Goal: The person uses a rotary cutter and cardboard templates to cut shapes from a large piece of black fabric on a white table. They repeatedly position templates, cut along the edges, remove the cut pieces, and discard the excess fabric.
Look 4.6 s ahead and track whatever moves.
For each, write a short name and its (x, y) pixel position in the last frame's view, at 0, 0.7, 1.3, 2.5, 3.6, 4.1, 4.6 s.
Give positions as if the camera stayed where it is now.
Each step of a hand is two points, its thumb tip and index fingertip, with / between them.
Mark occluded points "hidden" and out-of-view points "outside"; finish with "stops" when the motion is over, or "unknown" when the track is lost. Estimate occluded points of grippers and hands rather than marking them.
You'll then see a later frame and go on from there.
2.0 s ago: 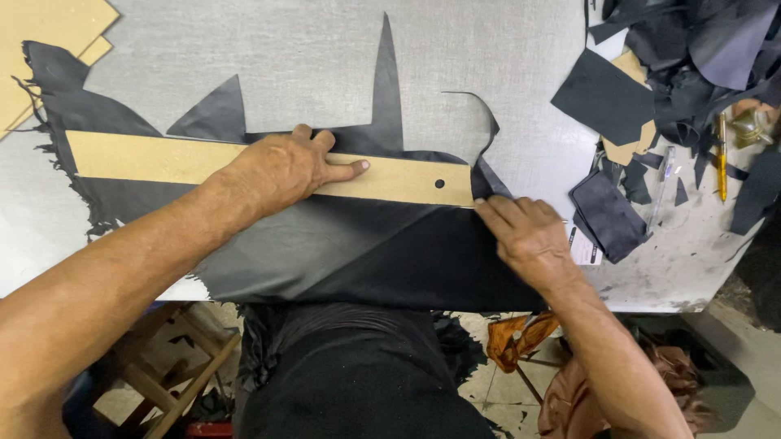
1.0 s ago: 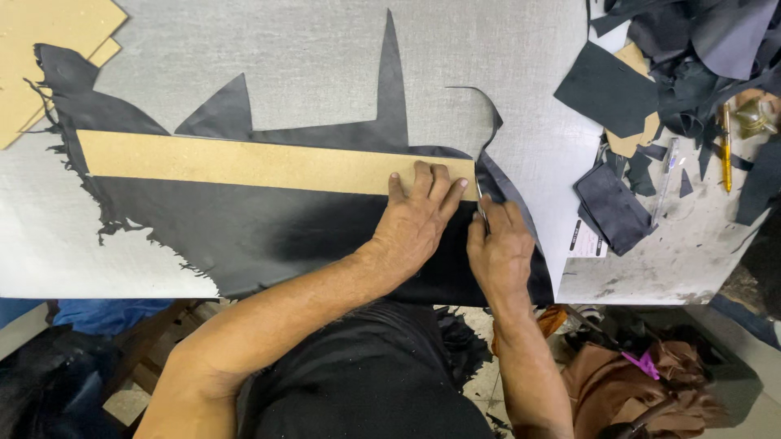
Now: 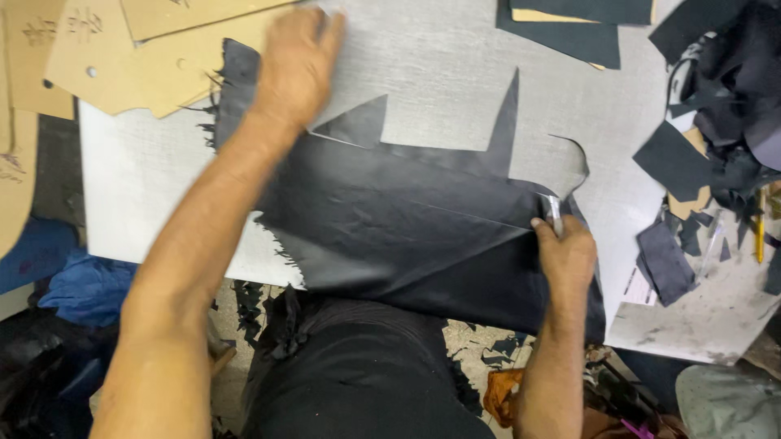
large black leather sheet: (409, 244) (409, 244) (390, 251) (463, 275) (416, 238) (407, 247) (413, 252)
slim metal cutting knife: (555, 213) (534, 113) (468, 274) (506, 245) (590, 374) outside (600, 225)
dark leather strip: (415, 183) (302, 26) outside stops
spiky black leather offcut: (445, 156) (445, 156) (442, 211) (460, 194) (560, 339) (579, 411) hidden
right hand: (534, 220)/(552, 230) (568, 45)/(579, 23) (462, 265)/(471, 266) (503, 246)/(506, 251) (580, 372)/(581, 370) (601, 432)/(608, 431) (574, 229)/(605, 218)

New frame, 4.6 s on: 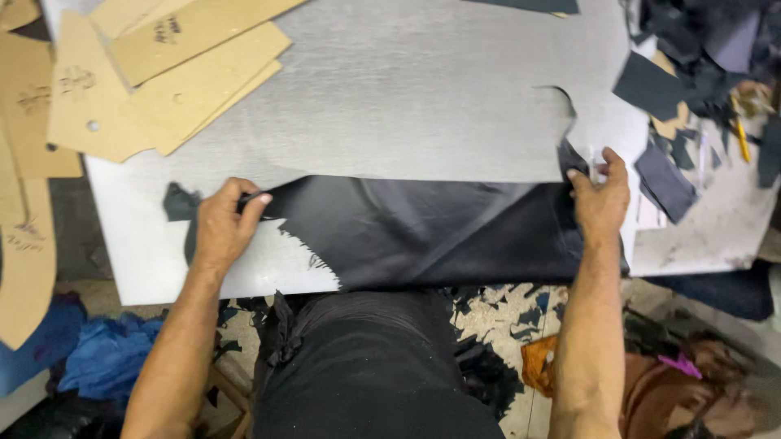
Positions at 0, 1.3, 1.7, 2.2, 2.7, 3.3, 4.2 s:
long straight cardboard template: (291, 1) (291, 1) (291, 1) (291, 1) outside (323, 130) (381, 179)
large black leather sheet: (427, 232) (405, 184) (384, 180) (375, 173) stops
slim metal cutting knife: (598, 165) (631, 128) stops
left hand: (267, 197)/(254, 196) (390, 173)/(350, 122) (543, 207)/(548, 150) (244, 61)/(199, 6) outside (250, 193)/(238, 138) (287, 112)/(261, 63)
right hand: (575, 175)/(600, 157) (587, 236)/(603, 238) (549, 222)/(559, 220) (414, 226)/(418, 220) (422, 264)/(427, 258) (468, 203)/(470, 191) (467, 181)/(473, 152)

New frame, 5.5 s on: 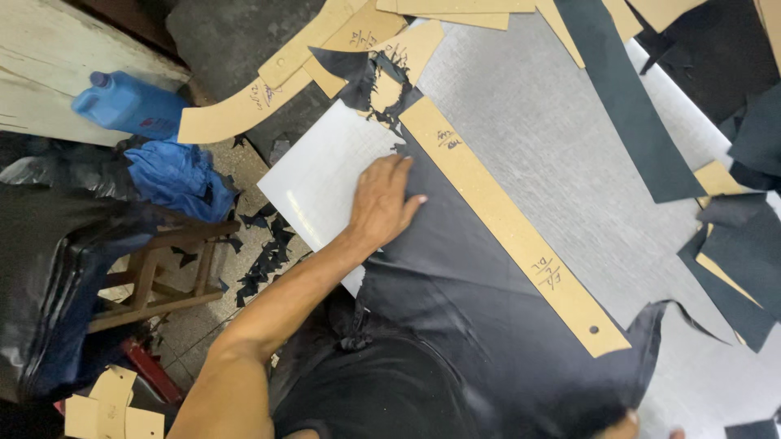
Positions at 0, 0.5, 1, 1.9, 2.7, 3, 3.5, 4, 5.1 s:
long straight cardboard template: (512, 228) (512, 228) (512, 228) (524, 304) (503, 295) (505, 294) (525, 298) (520, 290) (511, 288)
large black leather sheet: (482, 305) (493, 318) (527, 401) (497, 373) stops
slim metal cutting knife: outside outside outside outside outside outside outside (494, 210) (519, 280)
left hand: (420, 198)/(406, 158) (396, 226)/(382, 226) (443, 306)/(429, 296) (400, 205)/(419, 191) (386, 208)/(405, 190) (390, 204)/(411, 190) (445, 315)/(464, 274) (456, 305)/(467, 241) (460, 234)/(463, 236)
right hand: (640, 391)/(683, 405) outside outside (613, 424)/(645, 428) (590, 424)/(617, 418) (591, 417)/(621, 411) outside (510, 224)/(505, 210) (528, 293)/(527, 281)

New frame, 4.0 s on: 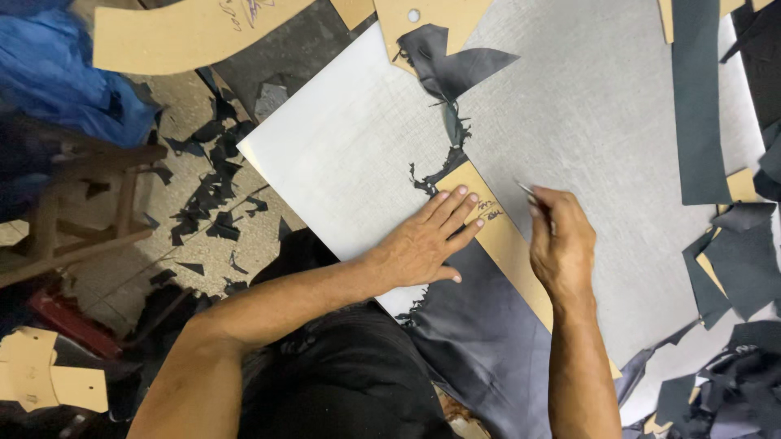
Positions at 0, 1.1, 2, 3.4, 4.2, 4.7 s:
long straight cardboard template: (525, 268) (518, 267) (520, 284) (528, 284) (503, 267) (504, 267)
slim metal cutting knife: (531, 195) (551, 277) (506, 294) (618, 398) (602, 390) (576, 386)
left hand: (462, 283)/(482, 217) (477, 210)/(478, 211) (435, 185)/(473, 222) (564, 379)/(591, 372) (546, 359)/(584, 359) (542, 355)/(586, 357)
right hand: (539, 208)/(537, 193) (550, 284)/(553, 274) (505, 316)/(507, 287) (606, 406)/(611, 393) (583, 389)/(589, 380) (559, 381)/(565, 378)

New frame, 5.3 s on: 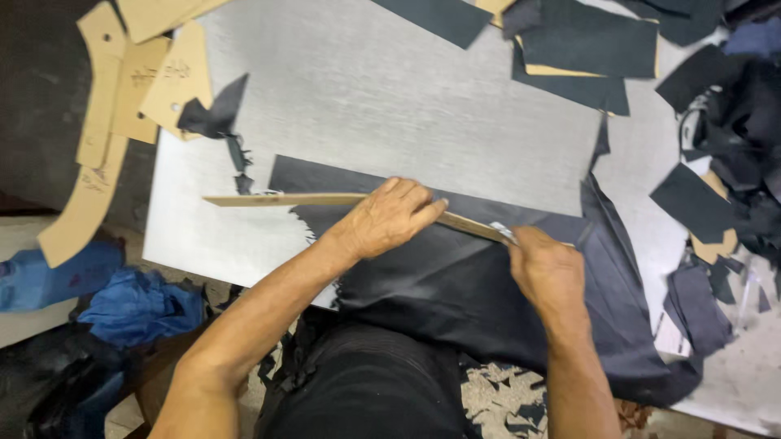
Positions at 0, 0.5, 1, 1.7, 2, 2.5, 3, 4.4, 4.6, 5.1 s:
long straight cardboard template: (378, 202) outside outside (439, 108) (91, 292) outside outside hidden hidden hidden
slim metal cutting knife: (508, 233) outside outside (456, 297) (370, 277) (298, 295) (298, 309) (486, 250) (485, 253) (552, 235)
dark leather strip: (433, 15) (427, 9) (406, 86) (382, 178) (382, 178) hidden hidden (367, 190) (367, 196) (387, 202)
left hand: (427, 211)/(437, 190) (405, 41)/(416, 23) unknown
right hand: (514, 239)/(525, 232) outside outside (446, 296)/(445, 284) (361, 285)/(350, 268) (292, 312)/(285, 302) (292, 325)/(286, 316) (492, 252)/(491, 227) (492, 261)/(494, 234) (537, 238)/(550, 220)

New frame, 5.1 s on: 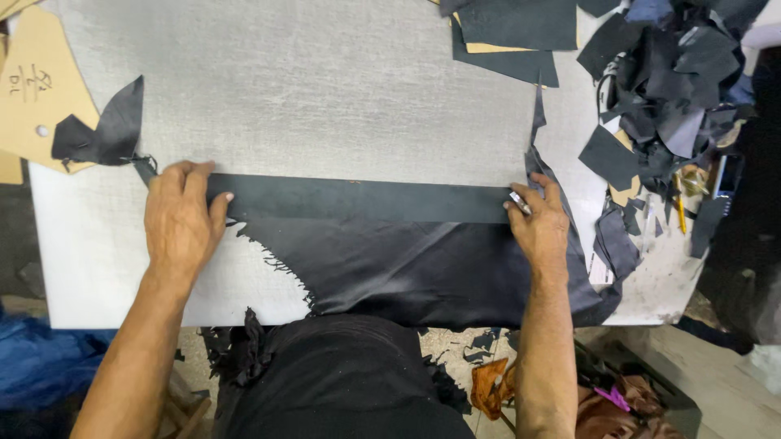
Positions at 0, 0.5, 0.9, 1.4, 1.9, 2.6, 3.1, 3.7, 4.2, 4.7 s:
large black leather sheet: (409, 268) (409, 268) (409, 268) (409, 268) (409, 268) (407, 254) (356, 230) (364, 195) (370, 190) (374, 202)
slim metal cutting knife: (520, 202) (520, 185) (516, 181) (553, 144) (559, 150) (535, 141) (557, 106) (608, 185) (616, 206) (616, 206)
dark leather strip: (360, 200) (391, 196) (453, 204) (642, 73) hidden hidden hidden hidden hidden hidden
dark leather strip: hidden hidden (466, 208) (688, 65) hidden hidden hidden hidden hidden hidden
left hand: (228, 196)/(218, 170) (275, 201)/(262, 176) (404, 207)/(368, 161) (589, 58)/(630, 46) unknown
right hand: (506, 208)/(515, 188) (495, 195)/(503, 185) (499, 184)/(494, 185) (547, 144)/(552, 140) (554, 147)/(556, 145) (522, 145)/(537, 136) (531, 108)/(535, 110) (576, 190)/(609, 181) (542, 247)/(550, 252) (536, 261)/(539, 265)

